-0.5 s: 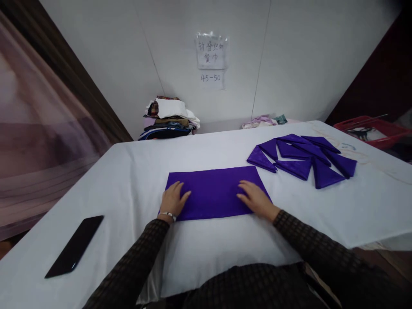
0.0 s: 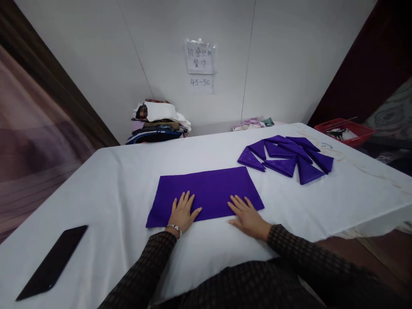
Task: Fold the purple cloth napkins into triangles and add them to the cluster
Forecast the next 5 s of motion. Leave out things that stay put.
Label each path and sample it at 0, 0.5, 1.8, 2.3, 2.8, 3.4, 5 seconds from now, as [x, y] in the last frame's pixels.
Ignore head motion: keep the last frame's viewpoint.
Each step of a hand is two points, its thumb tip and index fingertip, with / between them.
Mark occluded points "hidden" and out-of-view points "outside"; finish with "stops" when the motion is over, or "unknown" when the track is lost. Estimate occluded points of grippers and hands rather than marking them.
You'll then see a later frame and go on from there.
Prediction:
purple cloth napkin: [204, 196] [207, 196] [191, 195] [194, 194] stops
left hand: [199, 208]/[195, 195] [163, 198]/[155, 194] unknown
right hand: [230, 222]/[228, 203] [261, 202]/[260, 194] [247, 187]/[244, 178] [201, 217]/[198, 199] [244, 192]/[244, 180] [197, 202]/[196, 184] [220, 168]/[223, 160]

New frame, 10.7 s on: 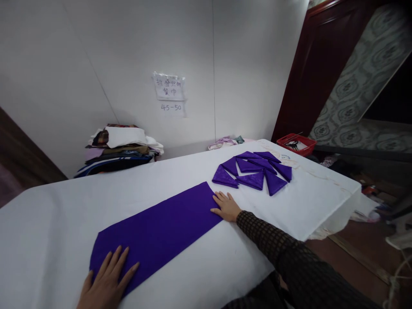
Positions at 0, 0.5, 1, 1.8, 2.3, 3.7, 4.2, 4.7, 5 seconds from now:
purple cloth napkin: [160, 230] [160, 230] [160, 230] [160, 230] [160, 230] [160, 230] [160, 230] [163, 237] [160, 240]
left hand: [119, 284]/[133, 263] [151, 270]/[156, 250] unknown
right hand: [211, 209]/[213, 196] [211, 209]/[212, 196] [196, 218]/[199, 201] [212, 217]/[210, 203] [209, 216]/[208, 203] [198, 212]/[198, 201] [193, 261]/[185, 244] [180, 272]/[172, 254] [168, 287]/[156, 261]

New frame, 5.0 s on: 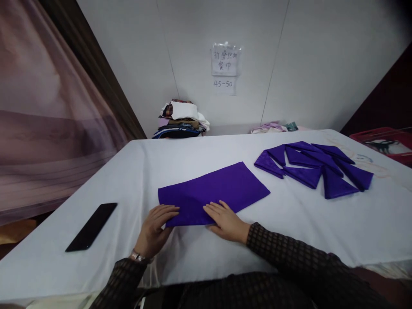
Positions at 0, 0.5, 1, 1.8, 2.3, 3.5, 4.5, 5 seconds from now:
purple cloth napkin: [212, 194] [230, 194] [237, 195] stops
left hand: [173, 221]/[180, 215] [225, 200]/[234, 193] [218, 201]/[221, 193] [223, 173]/[219, 179] [219, 178]/[216, 182] [235, 205]/[231, 191] [217, 186]/[212, 178] [209, 183]/[203, 179]
right hand: [209, 229]/[203, 209] [235, 200]/[230, 201] [255, 201]/[254, 201] [259, 196]/[259, 193] [262, 198]/[261, 193] [257, 211]/[255, 196] unknown

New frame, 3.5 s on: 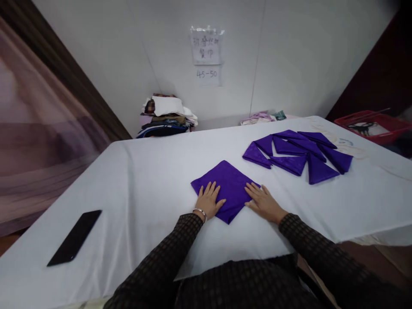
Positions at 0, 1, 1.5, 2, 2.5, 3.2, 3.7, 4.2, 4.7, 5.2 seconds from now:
purple cloth napkin: [226, 190] [226, 190] [228, 190] [213, 185] [210, 186] stops
left hand: [224, 200]/[220, 186] [205, 182]/[201, 175] [197, 181]/[191, 177] [190, 172]/[187, 167] [211, 199]/[206, 188] [200, 182]/[192, 175] [201, 182]/[193, 175] [204, 182]/[197, 174] [222, 201]/[211, 186] [214, 190]/[209, 181]

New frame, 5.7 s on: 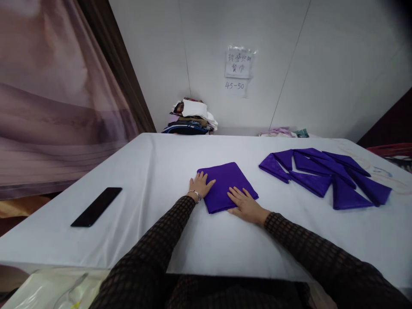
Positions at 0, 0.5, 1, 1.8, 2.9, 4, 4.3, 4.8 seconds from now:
purple cloth napkin: [225, 185] [225, 185] [225, 185] [226, 184] [225, 186] [220, 188] [218, 189] [218, 193]
left hand: [214, 180]/[207, 174] [217, 180]/[211, 172] [229, 208]/[225, 191] [216, 207]/[219, 205] [229, 208]/[227, 195] [199, 201]/[209, 199] [201, 187]/[207, 182] [210, 182]/[205, 174]

